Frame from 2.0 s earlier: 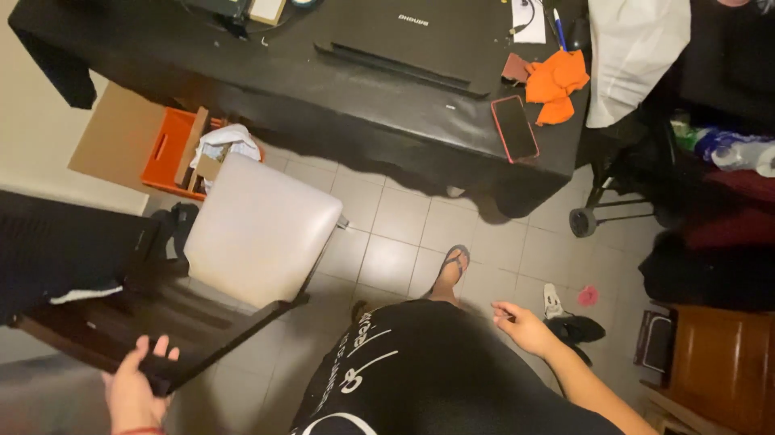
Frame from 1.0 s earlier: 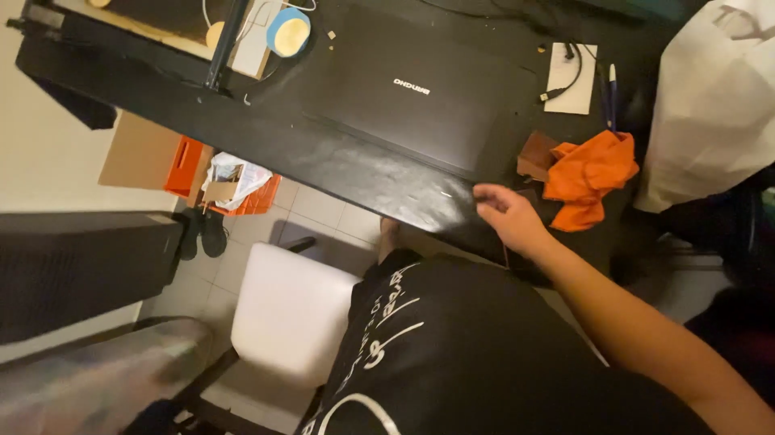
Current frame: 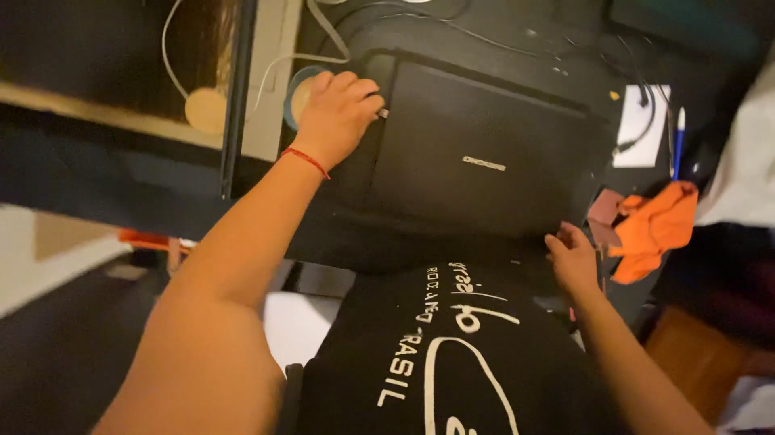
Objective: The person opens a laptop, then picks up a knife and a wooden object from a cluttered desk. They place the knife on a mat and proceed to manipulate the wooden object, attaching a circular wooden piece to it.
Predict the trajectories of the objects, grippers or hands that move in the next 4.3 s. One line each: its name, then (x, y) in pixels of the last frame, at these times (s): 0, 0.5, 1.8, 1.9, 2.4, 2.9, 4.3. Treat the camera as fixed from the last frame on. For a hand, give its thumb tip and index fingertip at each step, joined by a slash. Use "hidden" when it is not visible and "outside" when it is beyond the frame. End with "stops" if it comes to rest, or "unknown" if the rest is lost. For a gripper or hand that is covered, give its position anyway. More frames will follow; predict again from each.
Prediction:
black laptop: (484, 161) (494, 158) (487, 150) (475, 150) (497, 156) (481, 153) (507, 158)
black USB cable: (648, 118) hidden hidden hidden (641, 122) (652, 127) (638, 144)
thin black power cable: (381, 18) (362, 47) hidden hidden (423, 19) stops
left hand: (363, 105)/(362, 113) (349, 118)/(361, 121) (382, 110)/(399, 94) (372, 124)/(387, 98) (437, 203)/(451, 182) (426, 200)/(396, 159) (461, 213)/(423, 170)
right hand: (548, 236)/(557, 225) (580, 242)/(576, 209) (583, 196)/(590, 206) (573, 197)/(578, 217) (638, 149)/(631, 135) (604, 165)/(600, 167) (595, 166)/(590, 171)

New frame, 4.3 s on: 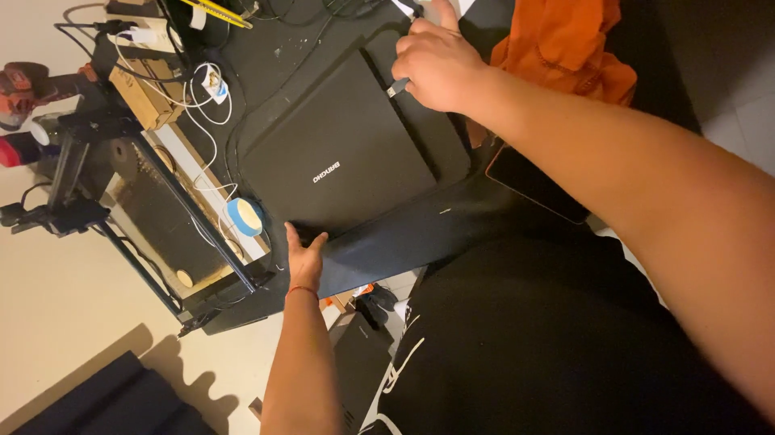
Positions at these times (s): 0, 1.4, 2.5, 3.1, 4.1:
black laptop: (333, 160) (332, 159) hidden (283, 157) (272, 170)
left hand: (324, 233)/(285, 224) (364, 225)/(367, 174) unknown
right hand: (412, 81)/(413, 89) (452, 235)/(440, 232) (458, 205)/(425, 199) outside/(367, 1) outside

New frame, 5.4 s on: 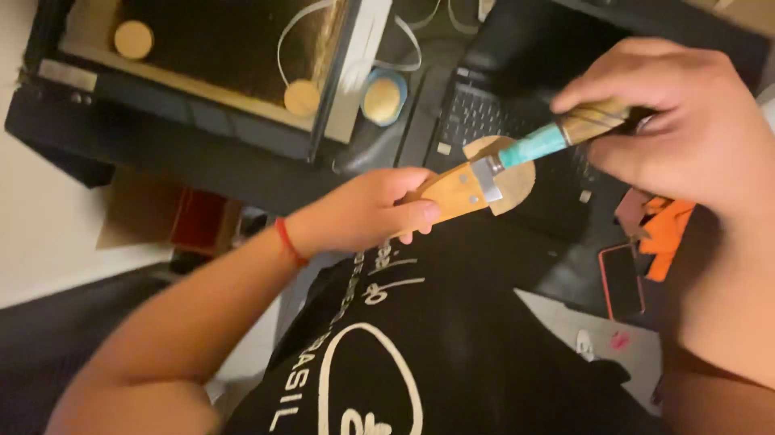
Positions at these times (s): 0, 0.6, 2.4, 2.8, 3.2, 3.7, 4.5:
knife with turquoise and wood handle: (509, 158) (459, 138) hidden (435, 43) (349, 18) outside outside
tan wooden-looking knife sheath with rounded top: (442, 198) (421, 191) (161, 14) (216, 63) (194, 43) stops
left hand: (437, 211)/(431, 219) (413, 191)/(415, 210) (141, 9)/(143, 34) (213, 49)/(201, 64) outside outside outside
right hand: (597, 142)/(572, 109) (496, 111)/(478, 87) unknown

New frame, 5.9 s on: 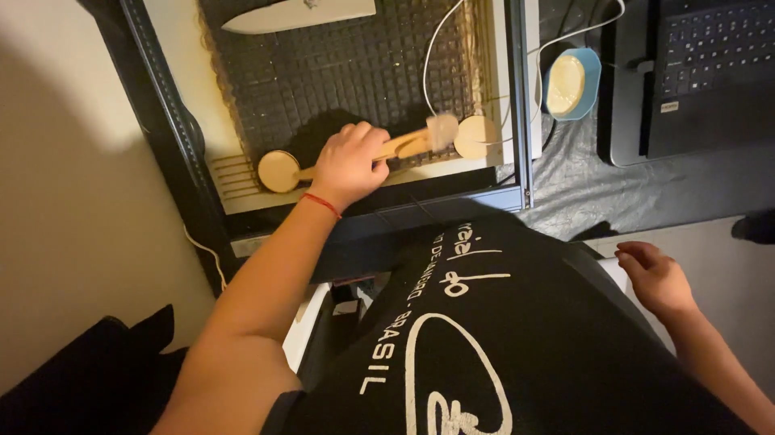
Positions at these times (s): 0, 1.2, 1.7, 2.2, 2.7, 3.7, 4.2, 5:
tan wooden-looking knife sheath with rounded top: (385, 149) (350, 108) (350, 106) (368, 68) (369, 67) (367, 63) (386, 29) (369, 28)
left hand: (379, 161)/(383, 140) (348, 77)/(334, 87) (353, 88)/(341, 85) (365, 42)/(352, 31) (378, 71)/(356, 78) (371, 61)/(356, 45) (390, 29)/(369, 18) (377, 63)/(366, 71)
right hand: (624, 256)/(617, 251) (621, 264)/(618, 255) (612, 265)/(608, 258) (613, 264)/(608, 256) (615, 268)/(608, 260) (614, 262)/(609, 254) (611, 264)/(606, 256) (607, 261)/(603, 254)

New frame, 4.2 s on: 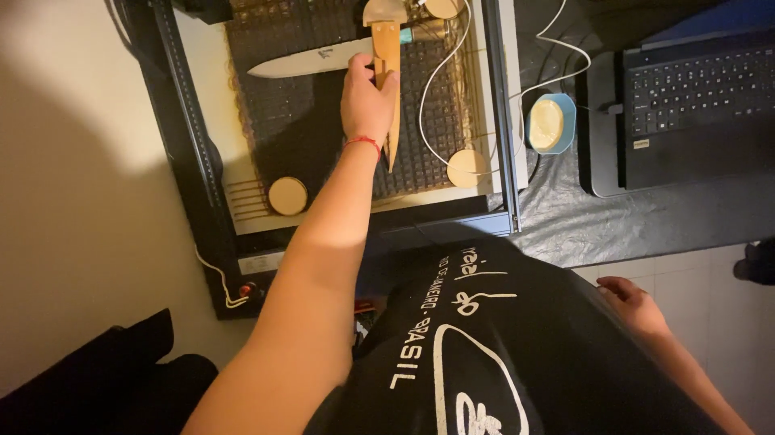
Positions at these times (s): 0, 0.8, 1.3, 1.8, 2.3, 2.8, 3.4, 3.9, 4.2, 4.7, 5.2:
tan wooden-looking knife sheath with rounded top: (389, 73) (375, 71) (363, 74) (363, 96) (363, 98) (362, 98) (362, 98) (365, 101) (364, 98) (405, 85) (418, 77)
left hand: (392, 73)/(375, 64) (381, 99)/(371, 106) (374, 108)/(361, 117) (370, 112)/(361, 128) (372, 110)/(361, 124) (334, 104)/(326, 106) (353, 131)/(336, 127) (377, 112)/(354, 113) (375, 105)/(359, 113) (408, 96)/(401, 103) (377, 50)/(394, 28)
right hand: (603, 291)/(599, 284) (599, 287)/(595, 281) (598, 285)/(595, 277) (597, 286)/(593, 279) (599, 285)/(595, 278) (599, 288)/(597, 280) (594, 277)/(593, 269) (606, 294)/(604, 288) (600, 289)/(596, 283) stops

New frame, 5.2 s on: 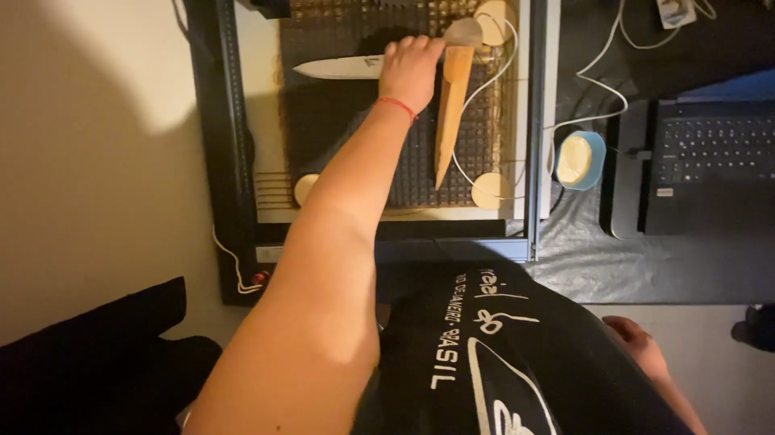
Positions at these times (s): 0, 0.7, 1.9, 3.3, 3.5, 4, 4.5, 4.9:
knife with turquoise and wood handle: (385, 65) (354, 51) (358, 44) stops
tan wooden-looking knife sheath with rounded top: (453, 97) (453, 97) (396, 105) (397, 111) stops
left hand: (418, 66)/(437, 48) (376, 77)/(392, 80) (393, 120)/(390, 133) (406, 133)/(394, 139) (407, 135)/(395, 142) (410, 129)/(399, 138) stops
right hand: (606, 328)/(603, 322) (601, 325)/(598, 321) (599, 322)/(598, 314) (589, 319)/(585, 313) stops

